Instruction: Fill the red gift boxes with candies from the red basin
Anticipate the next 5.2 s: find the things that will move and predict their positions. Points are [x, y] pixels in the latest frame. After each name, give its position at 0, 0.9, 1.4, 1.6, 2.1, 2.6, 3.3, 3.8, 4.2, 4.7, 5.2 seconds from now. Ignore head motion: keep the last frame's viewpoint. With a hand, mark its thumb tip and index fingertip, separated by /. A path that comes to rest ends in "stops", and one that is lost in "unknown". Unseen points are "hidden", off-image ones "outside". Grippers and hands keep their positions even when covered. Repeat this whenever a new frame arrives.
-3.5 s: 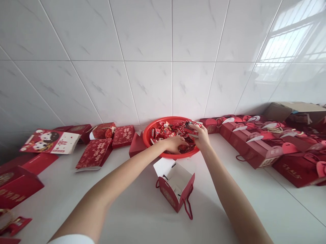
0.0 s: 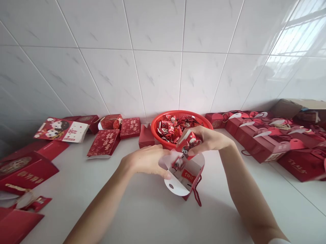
red gift box with red cord handles: [184, 176] [184, 178] [181, 179] [182, 179] [181, 181] [179, 181] [171, 175] stops
handful of red wrapped candies: [187, 143] [184, 178] [184, 178] [184, 178] hidden hidden hidden hidden hidden hidden hidden
left hand: [172, 178]/[175, 158] [171, 180]/[174, 156] [172, 185]/[176, 166] [175, 188]/[179, 170] [180, 183]/[179, 178] [182, 185]/[183, 171] [174, 180]/[162, 170] [173, 180]/[162, 170] [172, 180]/[165, 170] [172, 182]/[166, 172] [169, 183]/[165, 171]
right hand: [190, 157]/[184, 148] [184, 167]/[177, 161] [198, 171]/[186, 155] [202, 174]/[192, 155] [192, 161]/[190, 155] [191, 175]/[189, 173] [187, 174]/[185, 173] [186, 183]/[183, 177] [186, 182]/[182, 177] [188, 183]/[184, 180] [190, 186]/[183, 181]

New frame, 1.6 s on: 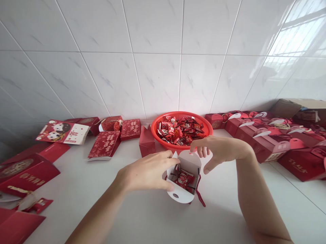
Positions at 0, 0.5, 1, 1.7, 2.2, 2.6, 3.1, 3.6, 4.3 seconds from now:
red gift box with red cord handles: [183, 180] [182, 182] [180, 182] [172, 176] stops
left hand: [176, 188]/[180, 171] [180, 183]/[180, 179] [182, 185]/[183, 171] [175, 180]/[162, 171] [173, 180]/[163, 171] [173, 181]/[165, 171] [173, 183]/[167, 173] [170, 184]/[166, 172] [170, 158]/[173, 145]
right hand: [202, 174]/[192, 156] [192, 162]/[190, 156] [191, 176]/[190, 173] [188, 174]/[186, 174] [186, 184]/[184, 178] [187, 183]/[183, 178] [188, 184]/[184, 181] [190, 186]/[183, 182] [185, 154]/[185, 147]

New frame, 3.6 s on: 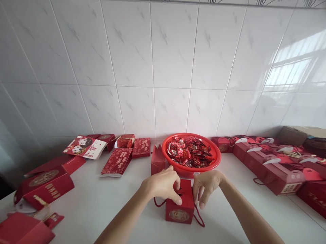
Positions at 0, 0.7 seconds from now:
left hand: [182, 207]/[177, 194] [184, 178]/[186, 165]
right hand: [203, 212]/[195, 208] [198, 174]/[197, 168]

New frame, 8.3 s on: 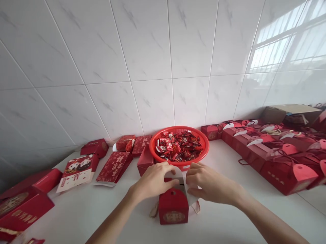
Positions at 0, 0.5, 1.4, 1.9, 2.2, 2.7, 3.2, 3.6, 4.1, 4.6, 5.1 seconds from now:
red gift box with gold cord handles: [173, 201] [171, 204] [178, 193] stops
handful of red wrapped candies: hidden hidden hidden hidden hidden [174, 147] [170, 143] [171, 141] [188, 136] [193, 136] [192, 136]
left hand: [177, 180]/[177, 176] [156, 202]/[170, 173] [163, 197]/[168, 165] [173, 160]/[178, 157] [175, 163]/[178, 164] [177, 153]/[178, 143] [174, 148]/[176, 144] [173, 146]/[176, 140] [175, 148]/[178, 147] [181, 150]/[181, 152] [176, 157]/[180, 153]
right hand: [192, 187]/[194, 193] [187, 201]/[191, 195] [190, 187]/[185, 171] [197, 165]/[194, 163] [199, 164]/[196, 162] [195, 152]/[190, 150] [191, 153]/[187, 155] [182, 148]/[181, 144] [183, 135]/[186, 138] [189, 132]/[192, 137] [188, 133]/[192, 137]

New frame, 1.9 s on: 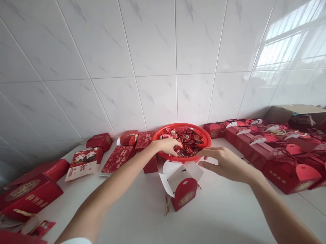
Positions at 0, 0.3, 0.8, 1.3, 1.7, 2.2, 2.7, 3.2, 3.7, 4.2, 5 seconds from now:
handful of red wrapped candies: hidden hidden [176, 144] [173, 140] [173, 138] [190, 133] [195, 133] stops
left hand: [174, 156]/[180, 154] [177, 160]/[179, 160] [179, 150]/[179, 140] [176, 145]/[178, 141] [175, 143]/[178, 137] [177, 145]/[180, 143] [183, 147]/[183, 149] [177, 154]/[181, 150] [180, 151]/[183, 145] [174, 129]/[172, 122] [190, 157]/[189, 152]
right hand: [199, 161]/[196, 159] [201, 160]/[198, 159] [197, 149]/[192, 146] [193, 150]/[189, 152] [184, 145]/[183, 141] [186, 132]/[189, 135] [191, 129]/[194, 134] [191, 130]/[194, 134] [191, 130]/[195, 134] [192, 128]/[194, 132] [193, 128]/[196, 134]

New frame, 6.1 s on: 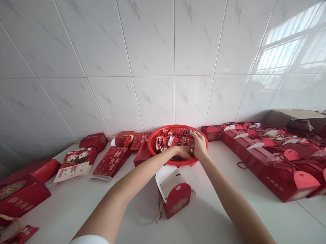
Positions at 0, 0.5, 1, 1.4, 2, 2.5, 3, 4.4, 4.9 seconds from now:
left hand: [190, 161]/[191, 158] [185, 151]/[186, 147] [177, 136]/[177, 133] [177, 134]/[175, 135] [180, 155]/[181, 150] [178, 149]/[180, 147] [183, 144]/[186, 140] [182, 145]/[187, 140] unknown
right hand: [189, 131]/[191, 135] [194, 130]/[196, 134] [190, 131]/[192, 136] [188, 131]/[191, 136] [191, 130]/[194, 134] [192, 130]/[193, 132] [197, 130]/[199, 130] [191, 131]/[193, 133] [193, 131]/[196, 133]

